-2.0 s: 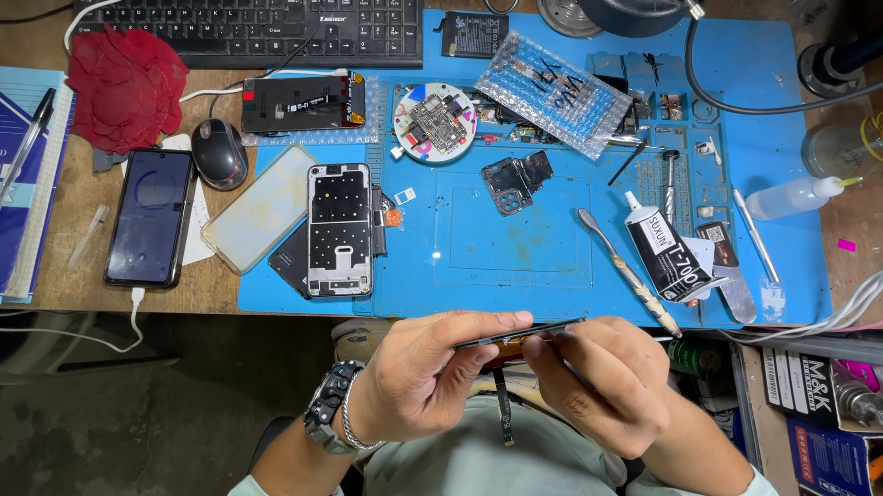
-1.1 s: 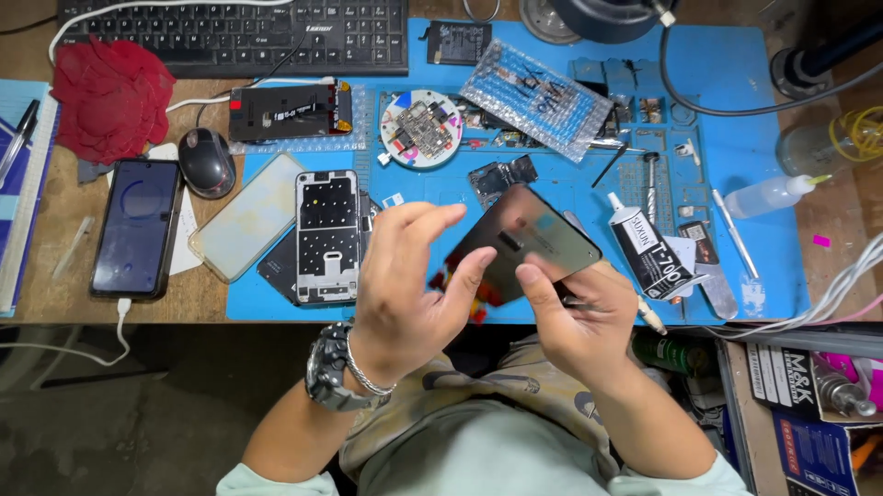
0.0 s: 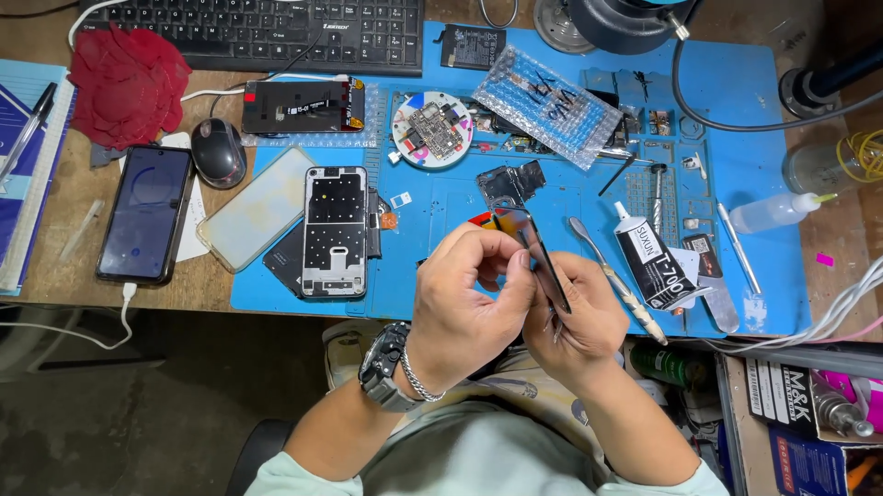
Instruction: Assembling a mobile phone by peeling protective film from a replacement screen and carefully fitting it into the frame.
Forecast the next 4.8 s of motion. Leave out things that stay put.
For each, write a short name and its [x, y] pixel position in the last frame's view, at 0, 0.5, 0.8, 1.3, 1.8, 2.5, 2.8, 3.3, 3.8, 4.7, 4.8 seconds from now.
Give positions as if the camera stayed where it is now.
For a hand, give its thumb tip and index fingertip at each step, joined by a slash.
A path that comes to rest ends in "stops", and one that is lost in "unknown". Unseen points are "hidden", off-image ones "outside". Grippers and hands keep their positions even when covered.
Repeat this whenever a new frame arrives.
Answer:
metal tweezers: [555, 325] [557, 323] [558, 323] [571, 321] [559, 335] [559, 325] [563, 324] [580, 316] [587, 322] [580, 322] [579, 322]
left hand: [522, 251]/[520, 260] [512, 251]/[506, 261] [510, 256]/[504, 266] [520, 258]/[519, 254] [525, 254]/[525, 258] [510, 255]/[507, 267] [508, 255]/[503, 267] [519, 259]/[516, 251] stops

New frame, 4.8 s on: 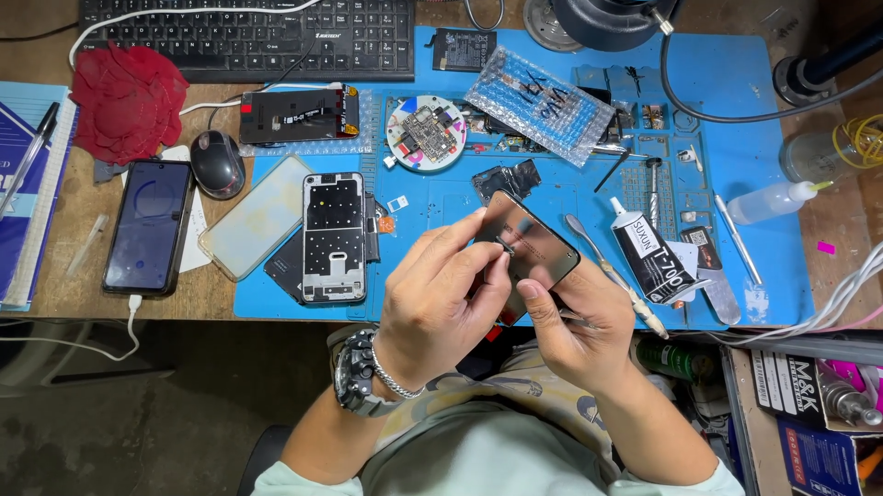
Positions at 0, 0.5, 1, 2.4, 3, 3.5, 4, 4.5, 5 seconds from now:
replacement phone screen with flex cable: [519, 258] [520, 261] [517, 263] [507, 281] [502, 291] [508, 289] stops
metal tweezers: [574, 320] [576, 317] [577, 312] [567, 321] [557, 331] [567, 325] [564, 327] [560, 333] [571, 329]
small black protective film strip: [505, 245] [504, 247] [505, 246] [498, 255] [498, 262] [498, 268] [494, 266] [497, 269] [502, 271]
left hand: [503, 255]/[501, 252] [504, 256]/[502, 252] [504, 255]/[502, 249] [499, 271]/[498, 264] [490, 282]/[483, 280] [490, 279]/[490, 273] [497, 285]/[497, 276] [489, 278]/[481, 276] [501, 287]/[493, 281]
right hand: [531, 283]/[524, 267] [524, 278]/[518, 272] [526, 279]/[520, 281] [511, 290]/[531, 326] [515, 307]/[507, 317] [528, 300]/[525, 320] [514, 299]/[526, 331] [516, 308]/[510, 322] [523, 302]/[522, 321]

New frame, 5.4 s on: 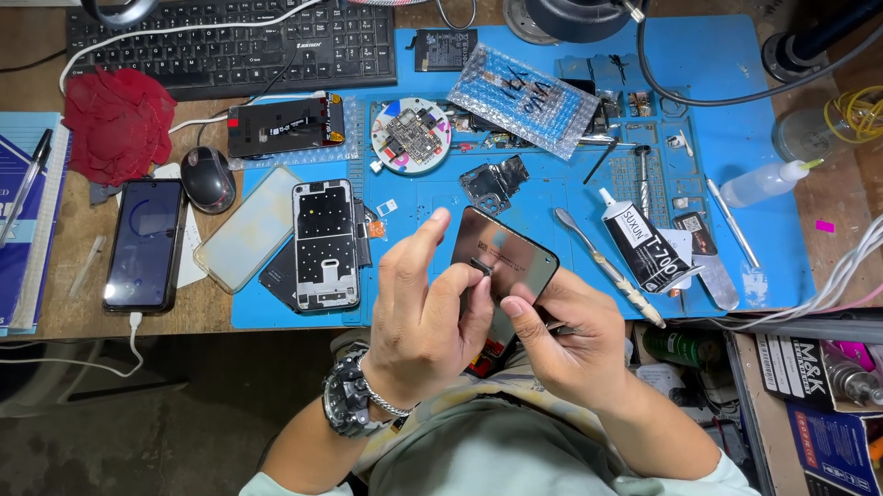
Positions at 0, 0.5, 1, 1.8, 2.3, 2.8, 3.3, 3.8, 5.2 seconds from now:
replacement phone screen with flex cable: [497, 285] [501, 287] [498, 291] [543, 279] [595, 291] [582, 294] [561, 295] [480, 367] [481, 347]
metal tweezers: [560, 328] [559, 329] [571, 320] [621, 284] [669, 303] [654, 308] [633, 302] [538, 337] [693, 221]
left hand: [479, 278]/[472, 279] [480, 278]/[474, 279] [465, 272]/[464, 276] [378, 278]/[368, 275] [410, 366]/[408, 361] [394, 328]/[379, 324] [383, 325]/[384, 325] [467, 362]/[475, 369] [455, 339]/[469, 343]
right hand: [501, 295]/[506, 319] [512, 303]/[535, 342] [519, 296]/[546, 340] [572, 270]/[571, 290] [624, 286]/[656, 323] [607, 292]/[634, 331] [591, 289]/[591, 303] [496, 349]/[510, 365] [525, 330]/[461, 342]

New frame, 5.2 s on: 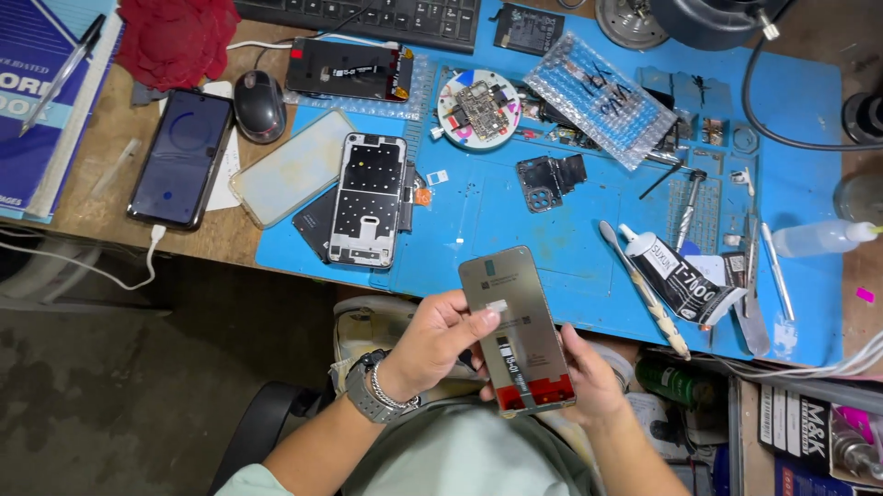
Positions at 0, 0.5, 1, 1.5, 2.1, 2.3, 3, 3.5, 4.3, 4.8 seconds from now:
replacement phone screen with flex cable: [516, 331] [547, 332] [661, 230] [694, 233] [638, 264] [623, 265] [609, 272] [615, 270] [661, 274] [683, 281]
black and silver phone frame: [367, 200] [367, 200] [371, 193] [369, 193] [434, 238] [445, 254] [454, 261] [457, 259] [435, 265] [437, 271]
left hand: [495, 317]/[505, 324] [456, 260]/[463, 259] [395, 199]/[336, 159] [360, 163]/[360, 157] [378, 194]/[435, 179] [386, 202]/[434, 187] [392, 220]/[455, 211] [394, 223]/[454, 206] [389, 260]/[448, 212] [409, 306]/[451, 234]
right hand: [565, 324]/[492, 322] [596, 342]/[518, 324] [701, 250]/[644, 214] [740, 260]/[677, 212] [678, 297]/[615, 247] [661, 302]/[605, 250] [638, 311]/[593, 260] [646, 308]/[599, 259] [647, 341]/[642, 257] [636, 356]/[657, 263]

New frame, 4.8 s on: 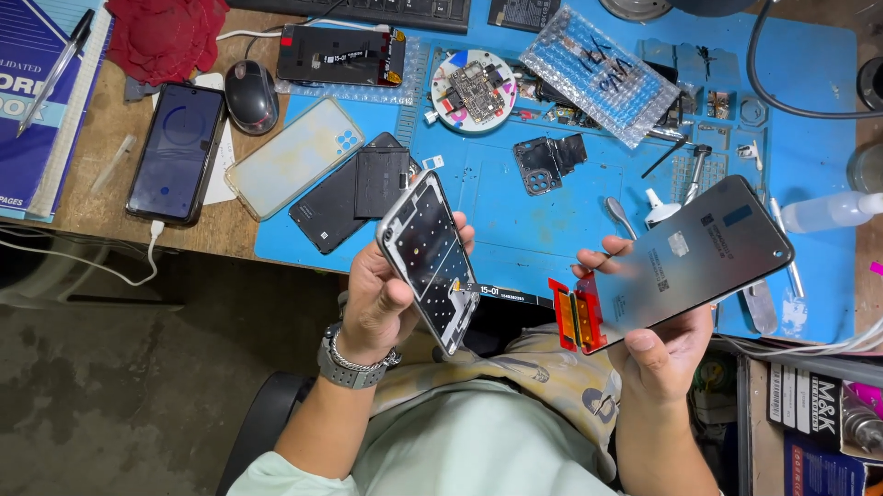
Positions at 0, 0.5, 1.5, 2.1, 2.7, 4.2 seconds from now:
replacement phone screen with flex cable: [679, 265] [605, 270] [596, 289] [523, 241] [476, 189] [473, 189]
black and silver phone frame: [429, 262] [468, 263] [491, 281] [482, 249] [433, 213] [431, 209]
left hand: [397, 300]/[441, 224] [474, 329]/[450, 242] [498, 359]/[493, 221] [477, 297]/[474, 190] [423, 200]/[438, 127] [424, 179]/[453, 150]
right hand: [631, 343]/[653, 247] [551, 345]/[588, 240] [537, 360]/[560, 256] [534, 325]/[543, 218] [487, 273]/[476, 204] [483, 265]/[470, 214]

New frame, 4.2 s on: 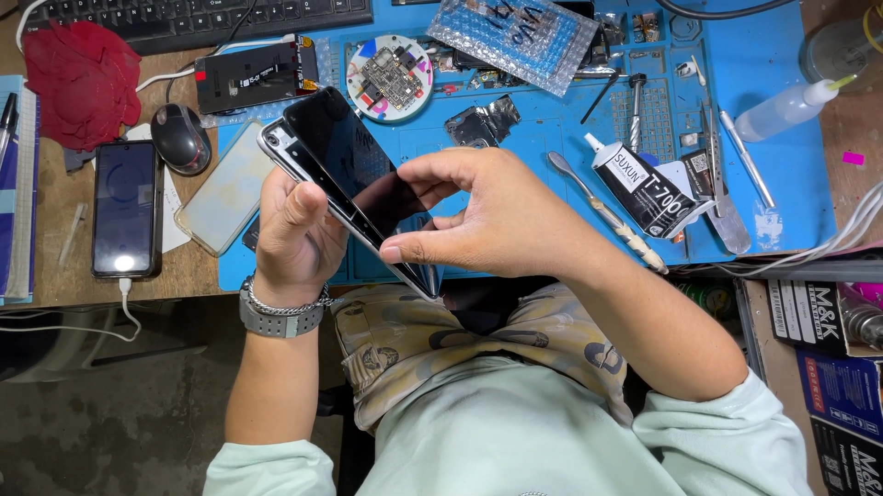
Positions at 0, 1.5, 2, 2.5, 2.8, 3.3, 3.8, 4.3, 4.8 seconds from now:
replacement phone screen with flex cable: [359, 179] [390, 210] [393, 215] [406, 221] [429, 243] [427, 244] [435, 261] stops
black and silver phone frame: [342, 207] [379, 218] [382, 223] [398, 226] [422, 247] [420, 248] [426, 263] stops
left hand: [318, 180]/[354, 143] [368, 217]/[390, 153] [373, 246]/[394, 152] [401, 254]/[415, 155] [430, 274]/[435, 173] [428, 279]/[436, 179] [433, 343]/[445, 199] [425, 350]/[441, 207] [433, 289]/[423, 186]
right hand: [386, 252]/[368, 204] [417, 281]/[405, 193] [431, 292]/[405, 211] [412, 327]/[395, 221] [409, 350]/[409, 227] [408, 353]/[405, 234] [438, 338]/[431, 287] [440, 347]/[427, 296] [436, 325]/[433, 239]

